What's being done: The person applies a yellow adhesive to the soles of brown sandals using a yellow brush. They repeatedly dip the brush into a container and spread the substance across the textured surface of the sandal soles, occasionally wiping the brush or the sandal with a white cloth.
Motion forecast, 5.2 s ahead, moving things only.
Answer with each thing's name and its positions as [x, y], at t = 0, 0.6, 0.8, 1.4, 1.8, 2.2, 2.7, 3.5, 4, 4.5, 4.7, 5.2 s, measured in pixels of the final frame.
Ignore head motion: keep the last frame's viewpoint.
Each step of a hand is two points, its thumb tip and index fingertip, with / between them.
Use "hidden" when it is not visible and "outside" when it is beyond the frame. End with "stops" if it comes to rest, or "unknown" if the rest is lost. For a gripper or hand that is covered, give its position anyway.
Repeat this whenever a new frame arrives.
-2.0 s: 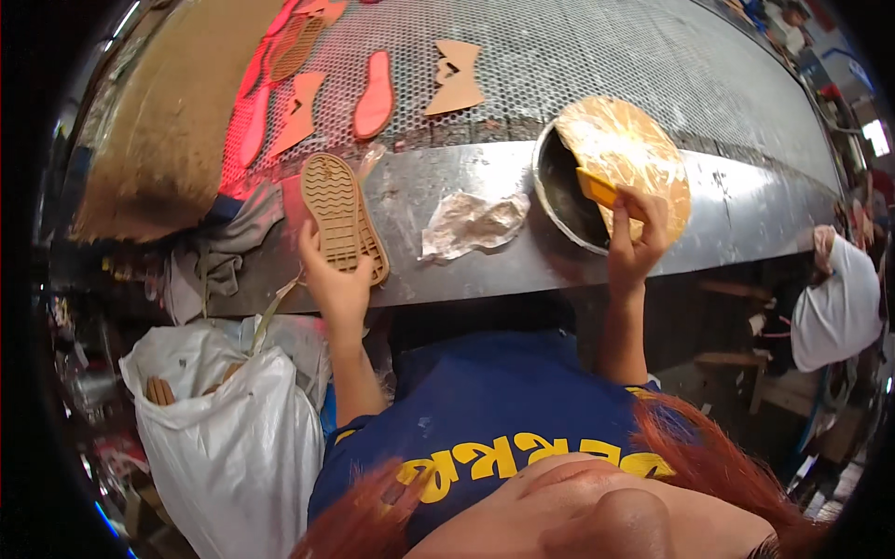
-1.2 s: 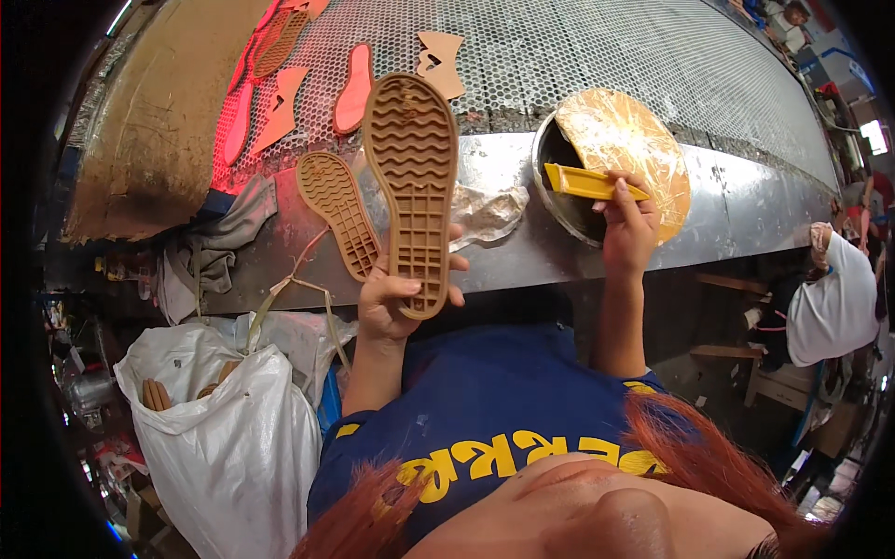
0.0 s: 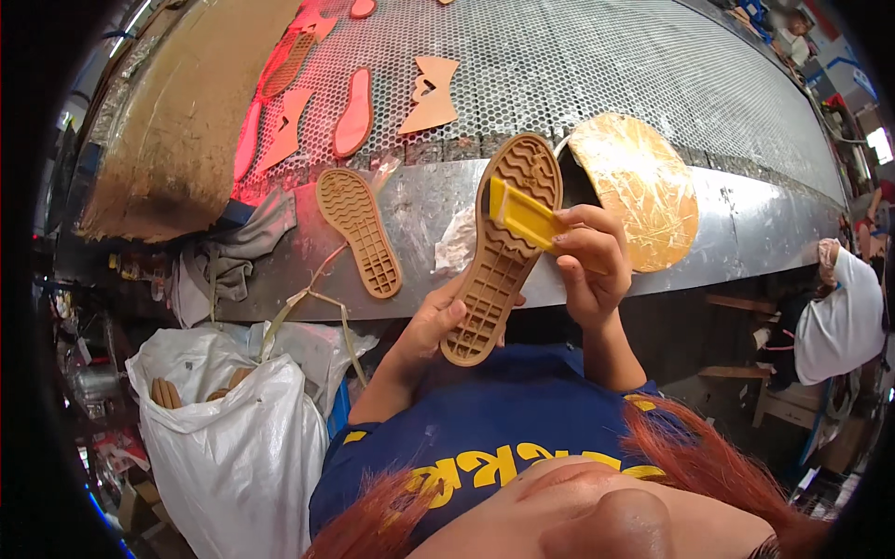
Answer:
brown rubber sandal sole: [502, 249] [478, 221] [478, 218] [496, 230] [504, 237] [422, 247] [417, 285] [427, 306] [426, 307] [424, 308] [433, 301] [435, 297]
yellow brush: [531, 221] [501, 294] [498, 303] [514, 302] [571, 255] [595, 208] [578, 219] [499, 258] [512, 246] [470, 270] [436, 317] [428, 321]
left hand: [461, 303]/[502, 269] [422, 244]/[486, 227] [420, 235]/[486, 219] [426, 231]/[502, 224] [445, 242]/[509, 235] [479, 296]/[466, 209] [481, 282]/[447, 228] [491, 287]/[452, 229] [494, 282]/[476, 231] [485, 275]/[428, 231] [493, 266]/[428, 229] [492, 269]/[435, 229]
right hand: [556, 255]/[562, 237] [521, 325]/[529, 304] [521, 337]/[527, 313] [566, 302]/[555, 298] [625, 247]/[615, 240] [611, 216]/[608, 207] [602, 216]/[596, 211] [520, 313]/[528, 277] [532, 293]/[539, 263] [492, 330]/[502, 291] [474, 380]/[473, 334] [470, 398]/[469, 346]

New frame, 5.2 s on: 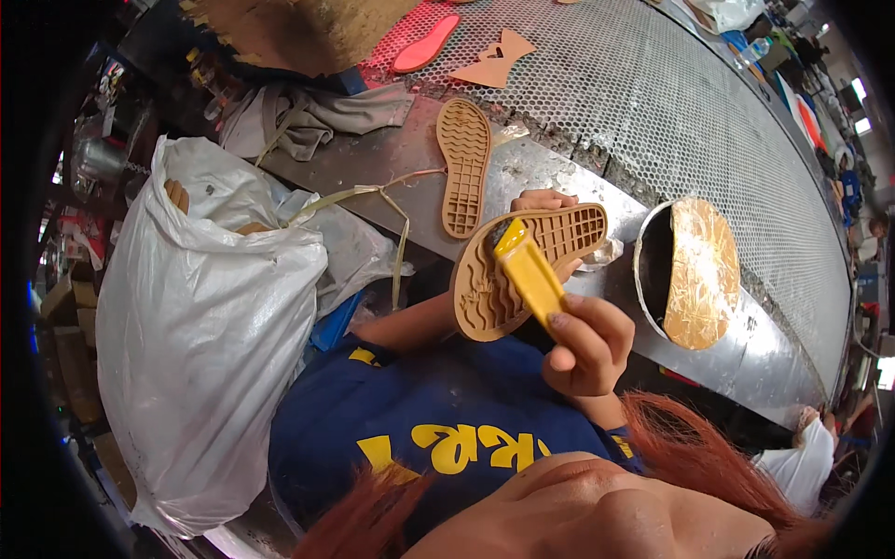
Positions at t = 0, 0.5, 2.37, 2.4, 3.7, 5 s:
brown rubber sandal sole: [522, 261] [538, 266] [520, 226] [517, 227] [514, 249] [546, 66]
yellow brush: [531, 275] [538, 275] [636, 259] [642, 258] [603, 241] [672, 256]
left hand: [579, 267]/[564, 206] [556, 260]/[586, 240] [538, 226]/[576, 215] [533, 210]/[576, 215] [536, 199]/[591, 229] [556, 95]/[566, 96]
right hand: [530, 363]/[552, 316] [555, 375]/[570, 317] [640, 319]/[653, 310] [638, 302]/[658, 302] [600, 279]/[607, 259] [682, 265]/[691, 256]

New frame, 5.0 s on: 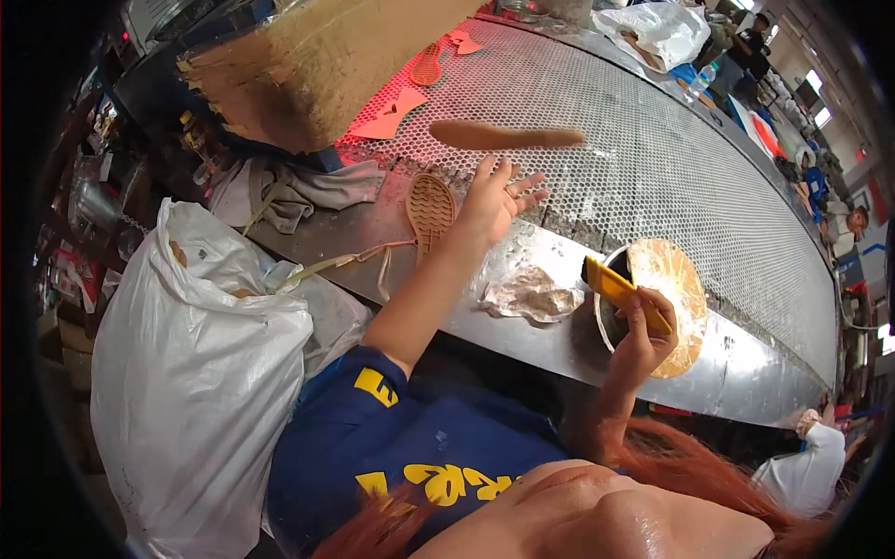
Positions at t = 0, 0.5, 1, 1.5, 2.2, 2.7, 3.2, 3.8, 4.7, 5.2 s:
brown rubber sandal sole: [503, 136] [448, 122] [448, 122] [448, 122] [444, 109] [485, 121] stops
brown rubber sandal sole: [431, 219] [431, 219] [470, 222] [478, 214] [477, 217] [477, 217] [475, 224] [507, 268] [564, 326] [568, 329]
yellow brush: [624, 295] [635, 310] [631, 320] [629, 322] [630, 333] [634, 337] [636, 331] [636, 325] [648, 314] [629, 308]
left hand: [508, 164]/[519, 164] [453, 284]/[431, 235] [464, 259]/[438, 212] [468, 240]/[470, 190] [450, 135]/[428, 116] [454, 137]/[440, 137] [472, 251]/[464, 204] [512, 298]/[531, 271] [553, 326]/[569, 331] [553, 333]/[571, 333]
right hand: [634, 301]/[642, 291] [640, 315]/[645, 308] [638, 321]/[638, 315] [636, 329]/[639, 322] [640, 341]/[644, 332] [643, 343]/[648, 336] [639, 333]/[644, 329] [634, 327]/[640, 321] [652, 339]/[661, 328] [623, 328]/[638, 321]

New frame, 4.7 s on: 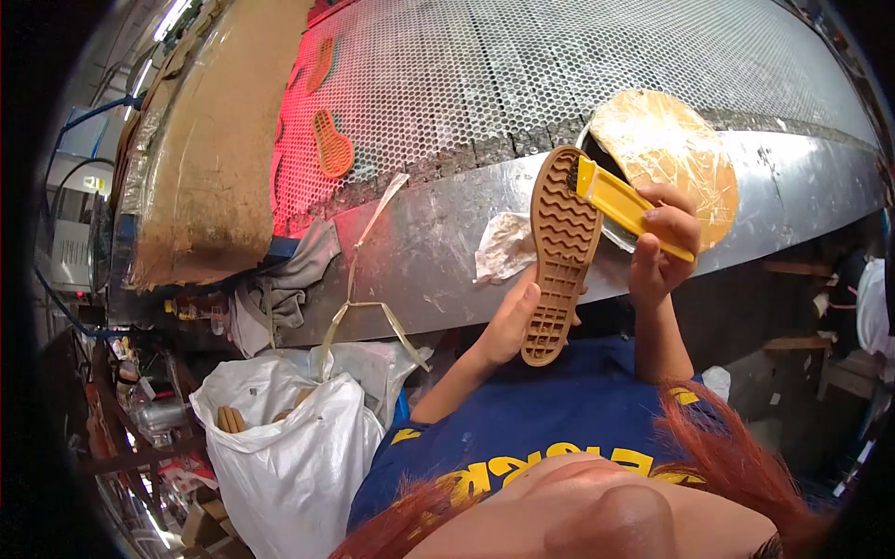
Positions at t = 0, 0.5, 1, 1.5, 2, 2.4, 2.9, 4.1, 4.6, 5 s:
brown rubber sandal sole: [561, 254] [565, 257] [553, 253] [559, 257] [545, 247] [520, 232] [510, 235] [446, 220] [456, 272] [459, 280]
yellow brush: [625, 205] [600, 210] [580, 239] [586, 223] [570, 262] [549, 304] [540, 307] [633, 186] [622, 201] [580, 233]
left hand: [533, 279]/[566, 260] [533, 290]/[568, 262] [509, 270]/[558, 251] [518, 272]/[565, 253] [504, 255]/[549, 240] [470, 236]/[534, 225] [456, 229]/[519, 220] [454, 239]/[474, 201] [512, 268]/[448, 221] [514, 269]/[457, 224]
right hand: [645, 235]/[653, 209] [605, 239]/[621, 218] [594, 262]/[603, 242] [596, 248]/[606, 231] [586, 282]/[592, 267] [558, 327]/[568, 305] [563, 322]/[566, 306] [634, 187]/[630, 179] [631, 193]/[626, 189] [592, 259]/[597, 237]

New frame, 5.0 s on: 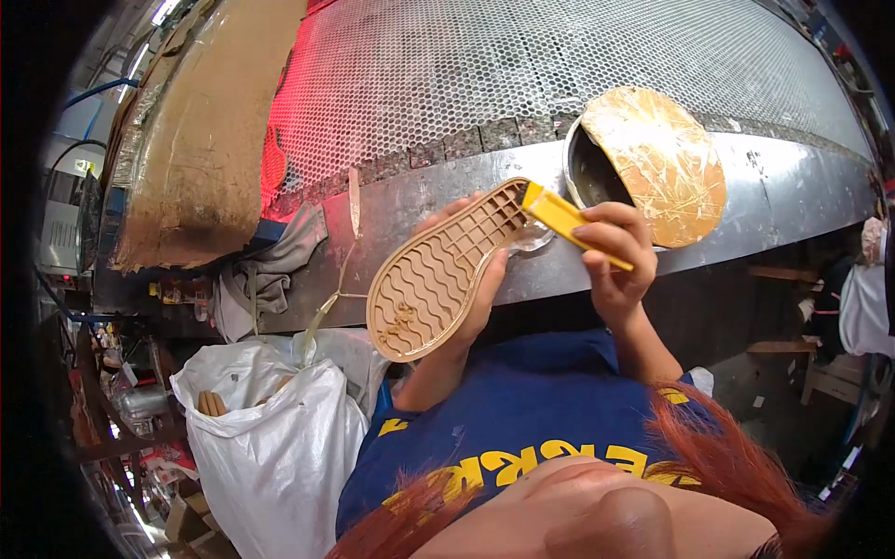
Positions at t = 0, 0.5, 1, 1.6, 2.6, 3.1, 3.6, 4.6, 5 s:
brown rubber sandal sole: [445, 267] [455, 277] [449, 270] [438, 281] [453, 285] [479, 279] [474, 269] [455, 274] [437, 259]
yellow brush: [568, 221] [515, 260] [465, 283] [474, 279] [475, 307] [499, 253] [480, 271] [464, 274] [547, 200]
left hand: [500, 257]/[446, 209] [517, 272]/[459, 218] [513, 247]/[467, 200] [523, 279]/[512, 217] [541, 323]/[546, 256] [539, 312]/[549, 271] [552, 311]/[558, 259] [542, 310]/[553, 263] [436, 231]/[501, 219]
right hand: [579, 247]/[585, 226] [521, 303]/[531, 266] [473, 333]/[481, 292] [495, 343]/[498, 284] [513, 347]/[517, 319] [544, 302]/[542, 263] [508, 340]/[508, 283] [485, 326]/[495, 287] [572, 220]/[561, 199]

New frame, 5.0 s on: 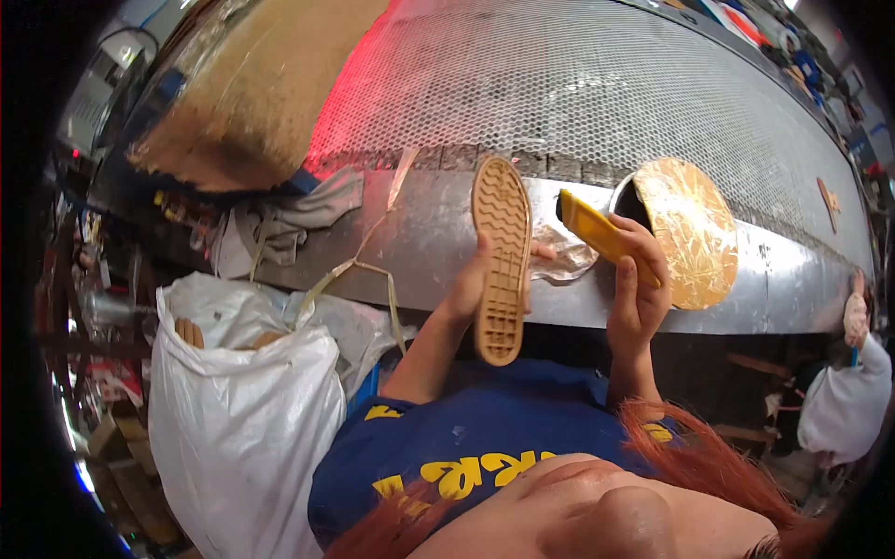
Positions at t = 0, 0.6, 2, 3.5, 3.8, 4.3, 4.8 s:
brown rubber sandal sole: [501, 257] [503, 262] [439, 93] [414, 101] stops
yellow brush: [601, 235] [529, 261] [642, 244] [705, 242] [716, 245] stops
crumpled white cloth: [562, 256] [562, 256] [562, 256] [446, 207] [497, 249] stops
left hand: [486, 234]/[542, 241] [462, 219]/[533, 234] [447, 106]/[460, 109] [434, 231]/[436, 216] [461, 219]/[459, 194] [343, 462]/[311, 442] [529, 442]/[566, 425]
right hand: [618, 258]/[614, 238] [567, 273]/[555, 262] [673, 242]/[665, 232] [718, 248]/[722, 242] [746, 259]/[778, 254] unknown

